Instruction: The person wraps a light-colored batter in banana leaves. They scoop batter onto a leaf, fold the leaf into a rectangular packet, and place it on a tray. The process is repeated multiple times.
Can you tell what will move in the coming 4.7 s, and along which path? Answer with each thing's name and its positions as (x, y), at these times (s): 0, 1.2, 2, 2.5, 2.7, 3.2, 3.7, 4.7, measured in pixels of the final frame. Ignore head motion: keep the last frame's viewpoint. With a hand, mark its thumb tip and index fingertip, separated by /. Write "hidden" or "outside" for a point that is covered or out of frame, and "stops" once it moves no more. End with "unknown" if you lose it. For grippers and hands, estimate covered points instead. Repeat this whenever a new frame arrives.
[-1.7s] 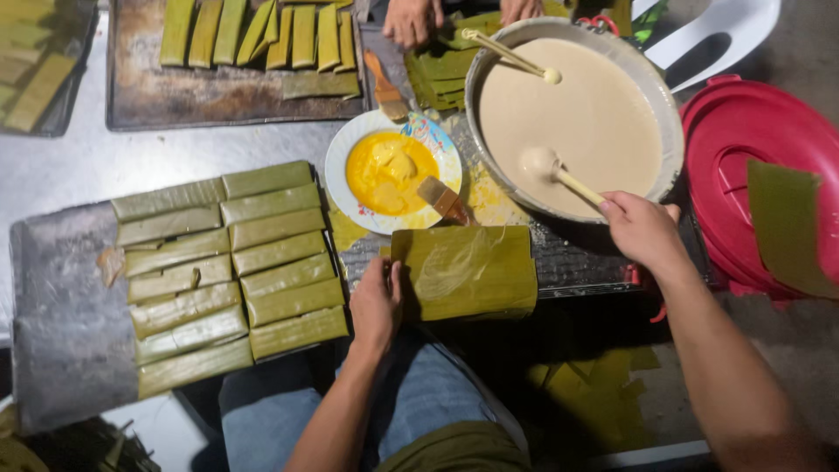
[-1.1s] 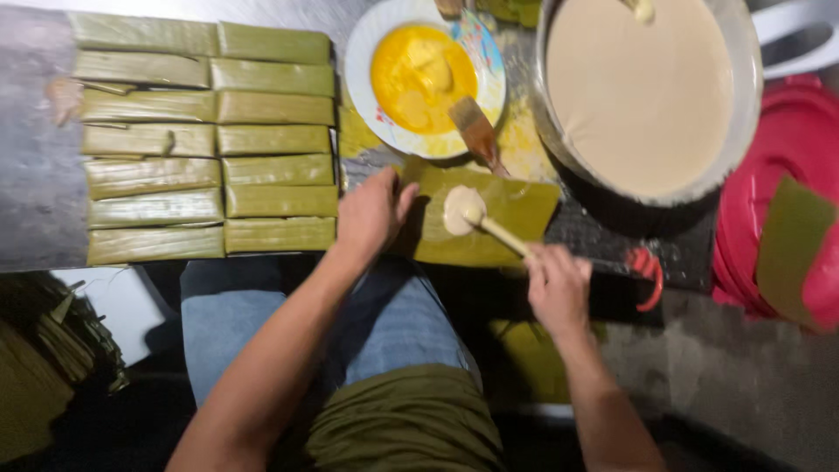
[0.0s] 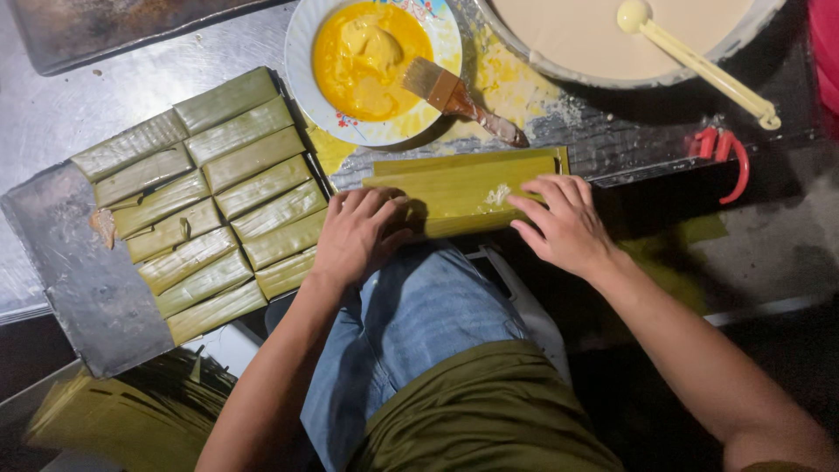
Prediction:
banana leaf wrapper: (459, 201) (463, 188) (463, 193) (448, 186) (461, 191) (462, 186) (473, 174) (107, 187)
left hand: (403, 234)/(402, 208) (486, 210)/(500, 181) (476, 200)/(479, 180) (411, 182)/(389, 172) (440, 191)/(423, 164) (420, 214)/(437, 183) (430, 208)/(454, 180) (12, 207)/outside
right hand: (516, 225)/(511, 201) (522, 189)/(536, 168) (493, 223)/(493, 187) (486, 226)/(485, 180) (485, 223)/(485, 178) (487, 220)/(486, 176) (502, 205)/(493, 167) (145, 169)/(136, 158)

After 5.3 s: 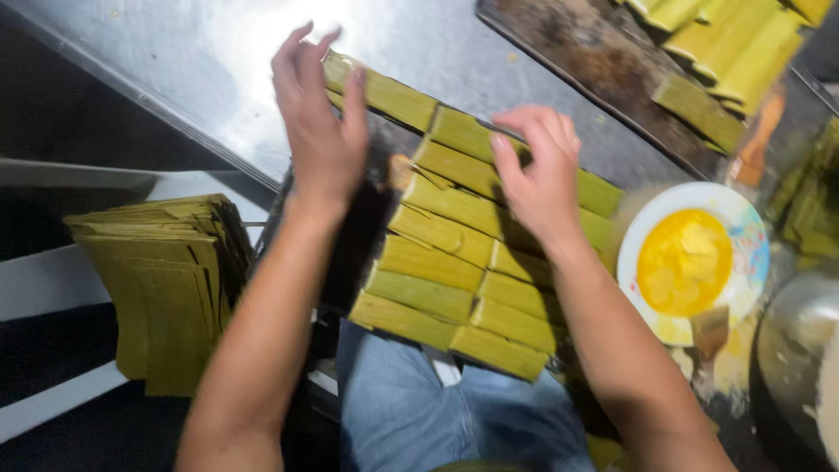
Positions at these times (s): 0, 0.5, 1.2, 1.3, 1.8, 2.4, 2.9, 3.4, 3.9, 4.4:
wooden-handled pastry brush: (708, 344) (741, 309) (736, 336) (748, 343) (808, 361) (749, 302) (798, 367) (717, 440) (837, 382) outside
banana leaf wrapper: (378, 92) (352, 34) stops
banana leaf wrapper: hidden (661, 371) (651, 359) (662, 368) (657, 353) (659, 356) (661, 364) (659, 366) (662, 371) (666, 367)
left hand: (367, 76)/(347, 40) (605, 349)/(618, 297) (597, 334)/(587, 303) (611, 331)/(609, 307) (616, 298)/(604, 265) (596, 315)/(611, 275) (601, 313)/(615, 301) (606, 297)/(601, 288) (616, 306)/(612, 297) (620, 308)/(623, 297)
right hand: (497, 145)/(499, 127) (724, 327)/(761, 312) (722, 350)/(744, 337) (731, 355)/(755, 342) (771, 367)/(799, 357) (720, 291)/(722, 278) (743, 357)/(755, 338) (695, 420)/(689, 398) (779, 369)/(789, 358) outside

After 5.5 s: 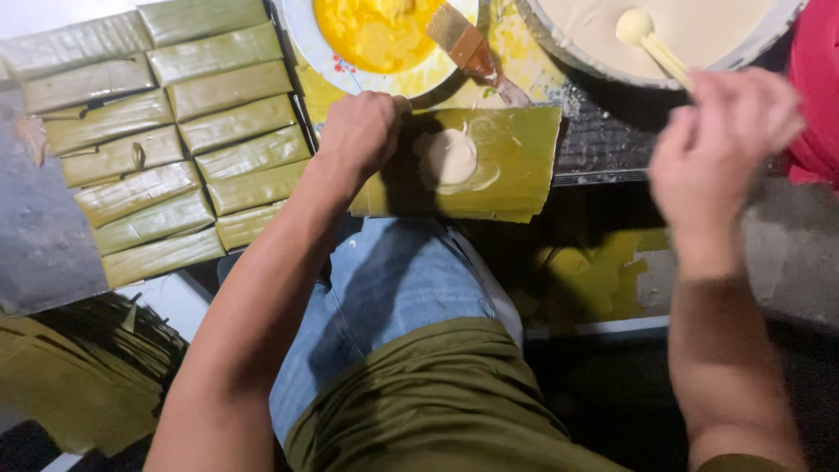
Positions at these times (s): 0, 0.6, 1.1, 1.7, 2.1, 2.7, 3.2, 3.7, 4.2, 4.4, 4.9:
pale yellow plastic scoop: (673, 66) (699, 83) stops
banana leaf wrapper: (465, 163) (462, 157) (453, 146) (435, 155) (424, 157) (429, 150) (425, 151) (437, 150) (399, 143) (163, 130) outside
left hand: (391, 119)/(399, 113) (401, 199)/(406, 156) (396, 145)/(378, 149) (471, 197)/(483, 161) (458, 164)/(460, 141) (411, 171)/(393, 138) (389, 138)/(364, 128) (407, 177)/(418, 143) (346, 142)/(353, 125) (78, 141)/(79, 122) outside
right hand: (680, 116)/(673, 91) (498, 196)/(497, 162) (504, 145)/(519, 142) (492, 135)/(496, 141) (482, 166)/(479, 138) (468, 173)/(459, 146) (468, 171)/(458, 143) (467, 174)/(457, 144) (409, 150)/(401, 123) (202, 132)/(198, 113) outside

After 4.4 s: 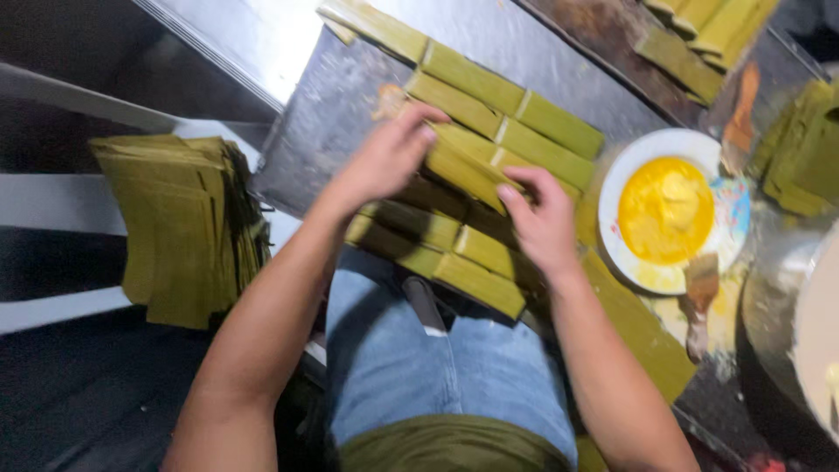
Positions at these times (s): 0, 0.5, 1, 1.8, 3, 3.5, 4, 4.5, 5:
pale yellow plastic scoop: (834, 400) (834, 400) (834, 400) (834, 400) outside outside (674, 397) outside outside
wooden-handled pastry brush: (700, 299) (700, 299) (700, 299) (678, 255) (700, 297) stops
banana leaf wrapper: (469, 163) (358, 52) (362, 64) stops
banana leaf wrapper: (636, 334) (636, 334) (636, 334) (603, 325) (624, 351) (628, 351) (627, 352) (617, 337) (608, 337)
left hand: (428, 136)/(436, 123) (331, 14)/outside (375, 41)/outside (571, 298)/(573, 273) (604, 327)/(619, 320) (616, 321)/(607, 311) (620, 306)/(605, 297) (628, 294)/(631, 292) (590, 348)/(613, 337)
right hand: (505, 190)/(510, 174) (376, 59)/(383, 55) (502, 144)/(507, 135) (689, 275)/(692, 263) outside outside (685, 427)/(695, 416) (776, 420)/(774, 402) (672, 398)/(678, 385)

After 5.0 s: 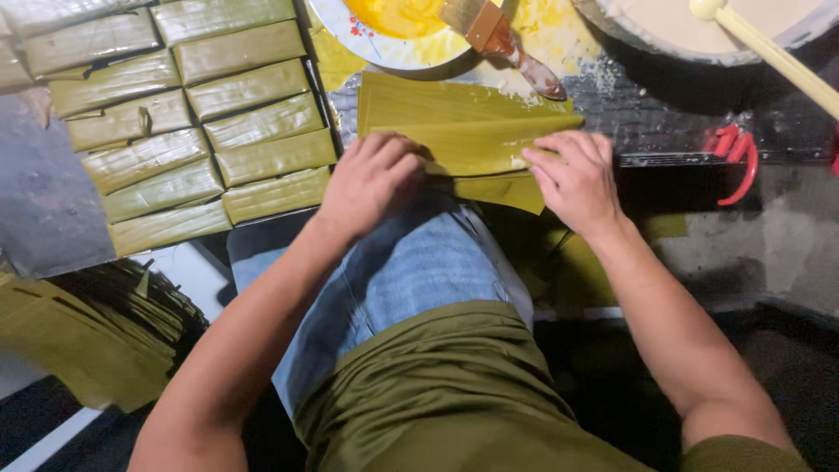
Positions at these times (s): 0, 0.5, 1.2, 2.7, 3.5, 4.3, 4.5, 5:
wooden-handled pastry brush: (498, 39) (498, 39) (498, 39) (498, 39) (498, 39) (469, 40) (480, 48) (435, 44)
banana leaf wrapper: (482, 148) (476, 140) (446, 144) (452, 132) (39, 115) outside outside outside
banana leaf wrapper: hidden hidden hidden hidden (362, 148) (362, 148) (410, 148) (434, 156)
left hand: (412, 178)/(421, 153) (412, 137)/(397, 145) (493, 186)/(506, 154) (416, 150)/(428, 125) outside (173, 91)/(98, 36) (371, 165)/(333, 106) (348, 118)/(343, 111)
right hand: (533, 166)/(526, 151) (531, 143)/(547, 138) (513, 128)/(516, 132) (476, 156)/(476, 119) (66, 93)/(50, 80) (442, 62)/(442, 25) (485, 77)/(493, 45) (452, 80)/(455, 52)

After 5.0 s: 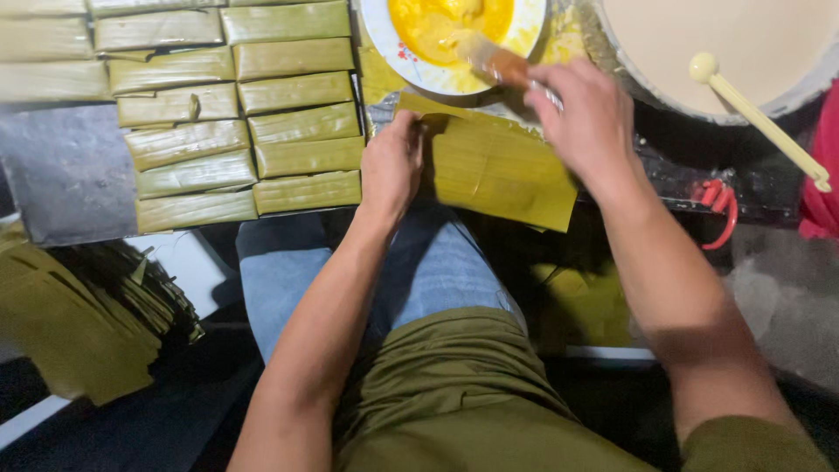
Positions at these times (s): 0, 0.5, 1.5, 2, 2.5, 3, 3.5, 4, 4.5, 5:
pale yellow plastic scoop: (760, 119) (760, 119) (760, 119) (760, 119) (760, 119) (766, 79) (705, 92) (553, 172) (746, 101) (746, 101)
wooden-handled pastry brush: (514, 71) (518, 172) (529, 135) (559, 75) (567, 67) stops
banana leaf wrapper: (496, 168) (497, 156) (490, 153) (502, 160) (511, 159) (512, 165) (518, 166) (528, 157) (517, 163) (505, 168)
left hand: (421, 126)/(416, 120) (422, 127)/(422, 114) (415, 125)/(412, 117) (432, 147)/(418, 116) (435, 157)/(421, 120) (421, 146)/(427, 132) (433, 127)/(429, 118) (445, 115)/(428, 112) (454, 108)/(457, 108) (432, 186)/(448, 159)
right hand: (525, 102)/(530, 79) (536, 188)/(533, 171) (534, 160)/(532, 144) (565, 109)/(571, 88) (690, 129)/(703, 104) (784, 135)/(786, 119) (718, 127)/(723, 112) (576, 197)/(577, 187) (587, 141)/(588, 116) (524, 219)/(531, 193)

